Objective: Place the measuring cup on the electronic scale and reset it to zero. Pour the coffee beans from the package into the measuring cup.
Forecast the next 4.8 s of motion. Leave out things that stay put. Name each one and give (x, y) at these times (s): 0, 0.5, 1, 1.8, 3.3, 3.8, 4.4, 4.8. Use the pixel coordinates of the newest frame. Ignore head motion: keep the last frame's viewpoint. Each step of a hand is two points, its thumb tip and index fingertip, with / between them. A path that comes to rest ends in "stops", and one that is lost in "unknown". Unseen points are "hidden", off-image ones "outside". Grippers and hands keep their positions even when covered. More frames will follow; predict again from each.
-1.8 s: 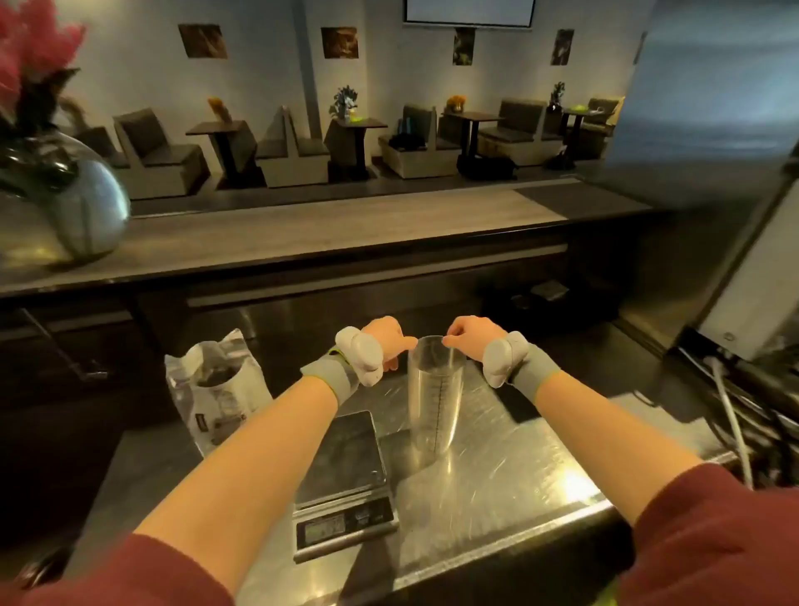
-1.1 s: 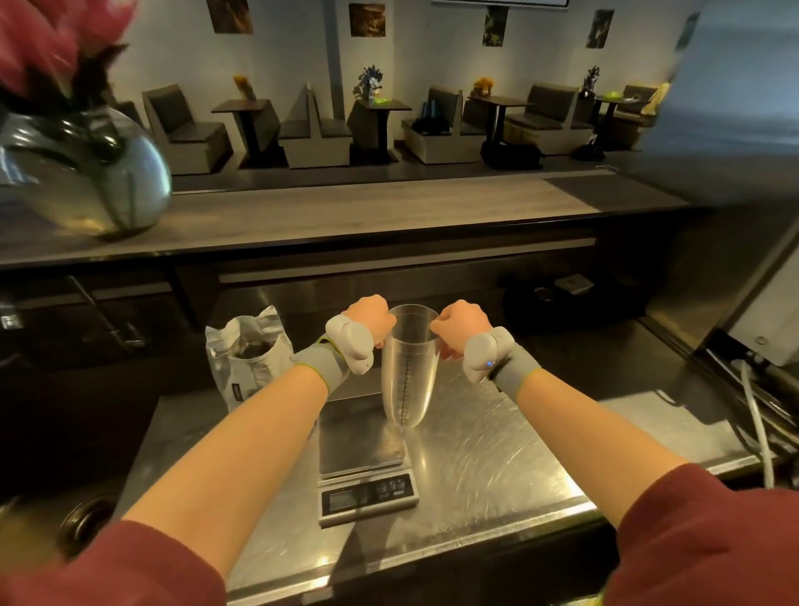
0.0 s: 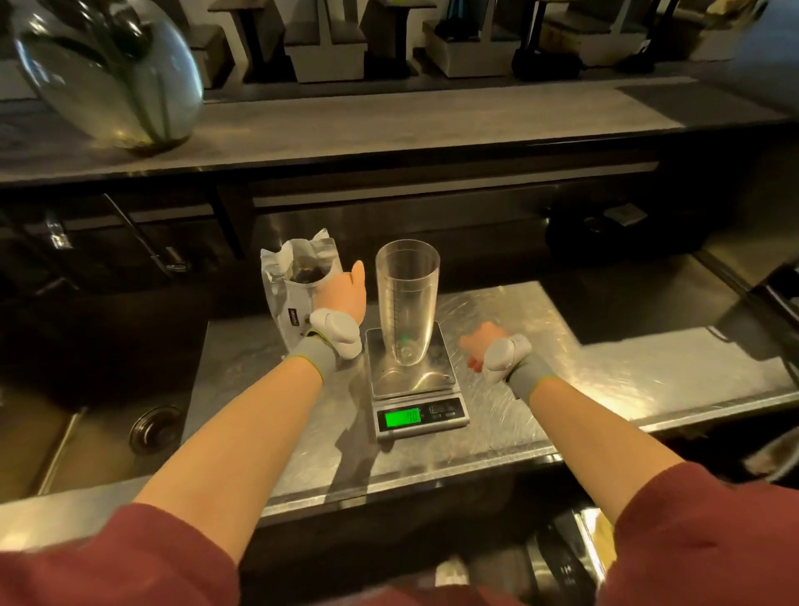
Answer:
white coffee bean bag: (301, 290) (301, 290) (301, 290) (304, 302) (281, 256) (312, 156) (473, 147) (494, 165)
left hand: (355, 265)/(356, 288) (346, 355)/(341, 367) (321, 350)/(320, 365) (276, 290)/(258, 264) (254, 196)/(255, 207) (281, 82)/(291, 97) (404, 129)/(403, 134) (420, 163)/(418, 161)
right hand: (465, 350)/(466, 353) (447, 401)/(470, 409) (449, 399)/(460, 393) (336, 278)/(356, 262) (298, 241)/(282, 273) (363, 133)/(312, 157) (534, 108)/(498, 161) (536, 125)/(516, 172)

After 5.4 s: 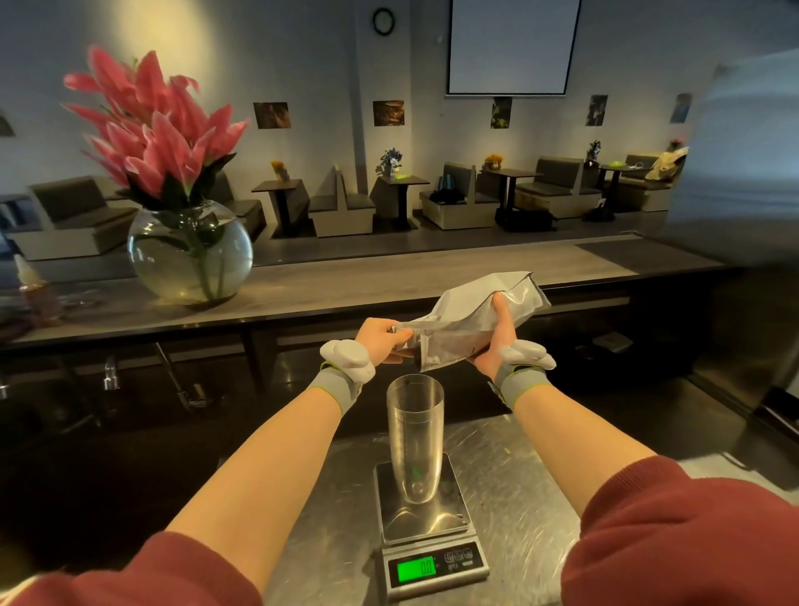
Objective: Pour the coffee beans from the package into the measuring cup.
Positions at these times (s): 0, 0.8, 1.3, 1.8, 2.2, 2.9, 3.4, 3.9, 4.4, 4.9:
white coffee bean bag: (473, 321) (473, 312) (474, 317) (474, 313) (474, 313) (474, 307) stops
right hand: (490, 291)/(491, 316) (492, 280)/(498, 310) (496, 286)/(503, 316) (496, 283)/(504, 314) (494, 282)/(504, 314) (498, 275)/(506, 309) (495, 274)/(507, 309) (493, 272)/(506, 306) stops

